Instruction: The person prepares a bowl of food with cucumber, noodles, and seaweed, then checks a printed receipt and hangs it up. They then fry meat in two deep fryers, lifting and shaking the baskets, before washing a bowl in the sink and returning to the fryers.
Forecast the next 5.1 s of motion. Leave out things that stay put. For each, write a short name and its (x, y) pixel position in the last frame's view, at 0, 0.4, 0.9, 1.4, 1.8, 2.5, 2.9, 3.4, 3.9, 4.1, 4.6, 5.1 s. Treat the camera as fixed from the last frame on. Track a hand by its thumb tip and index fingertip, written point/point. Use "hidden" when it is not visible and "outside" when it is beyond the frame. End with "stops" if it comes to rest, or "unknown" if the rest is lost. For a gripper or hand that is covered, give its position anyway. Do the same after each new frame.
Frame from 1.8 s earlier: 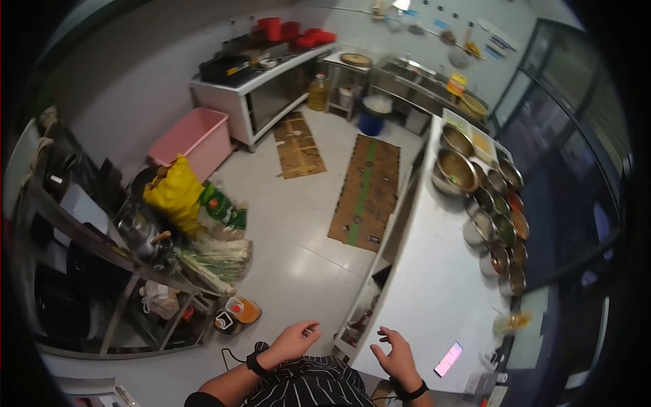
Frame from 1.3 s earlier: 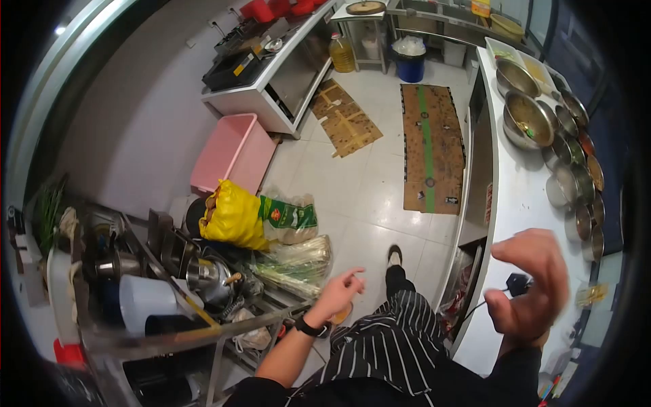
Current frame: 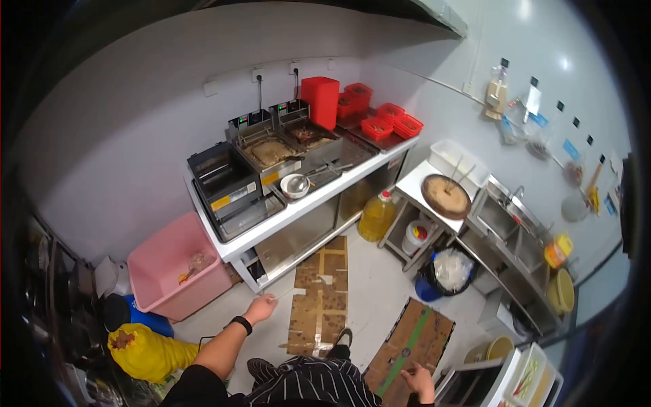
left hand: (273, 299)/(272, 300) (297, 273)/(298, 275) (296, 163)/(303, 168) (294, 158)/(298, 160) (297, 156)/(302, 157) (298, 159)/(304, 160) (294, 165)/(299, 166) stops
right hand: (403, 373)/(414, 363) (381, 231)/(381, 223) (342, 140)/(346, 131) (329, 131)/(331, 133) (335, 136)/(336, 138) (334, 146)/(336, 148) stops

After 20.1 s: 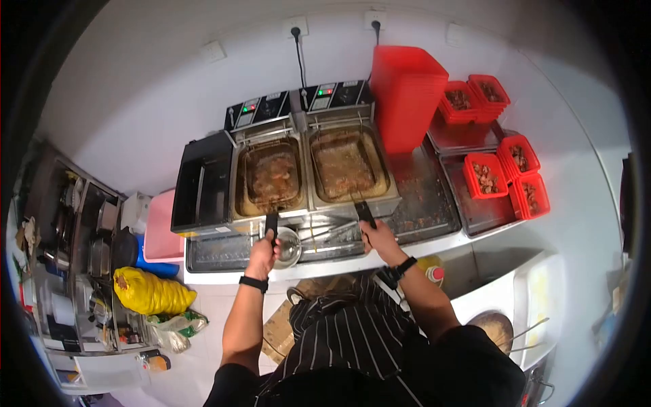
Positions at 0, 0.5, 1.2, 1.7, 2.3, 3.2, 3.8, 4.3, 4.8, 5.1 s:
empty red plastic basket: (410, 64) (410, 64) (410, 64) (403, 62) (413, 56) (414, 173) stops
empty red plastic basket: hidden hidden hidden hidden (410, 77) (410, 77) (409, 63) (405, 64) (454, 107) (445, 210)
left hand: (272, 232)/(277, 241) (275, 235)/(279, 243) (269, 272)/(273, 270) (310, 340)/(307, 344) (310, 352)/(313, 356) (307, 343)/(310, 346) (315, 354)/(319, 356) (317, 359)/(316, 358) (321, 352)/(318, 353) (311, 344)/(311, 345)
right hand: (360, 230)/(365, 235) (357, 226)/(361, 231) (446, 87)/(447, 78) (419, 75)/(417, 73) (449, 80)/(449, 73) (444, 123)/(444, 115) (429, 80)/(427, 79) (429, 72)/(426, 70) (477, 139)/(478, 133) (469, 232)/(468, 230)

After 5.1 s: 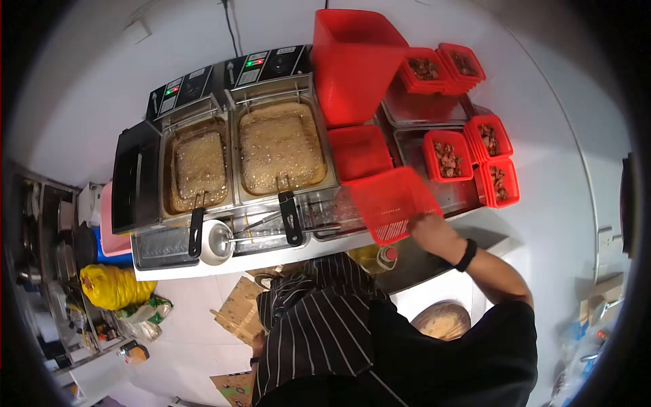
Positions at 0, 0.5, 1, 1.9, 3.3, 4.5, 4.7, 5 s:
wire fryer basket with black handle: (278, 150) (278, 150) (278, 150) (276, 148) (305, 264) hidden hidden hidden
empty red plastic basket: (393, 203) (374, 211) stops
left hand: (262, 331)/(263, 331) (233, 320)/(236, 322) (236, 308)/(234, 310) (291, 186)/(298, 193) (373, 330)/(372, 324) outside outside outside
right hand: (419, 234)/(418, 231) (394, 261)/(398, 245) (360, 386)/(375, 374) (366, 402)/(374, 399) outside outside outside outside

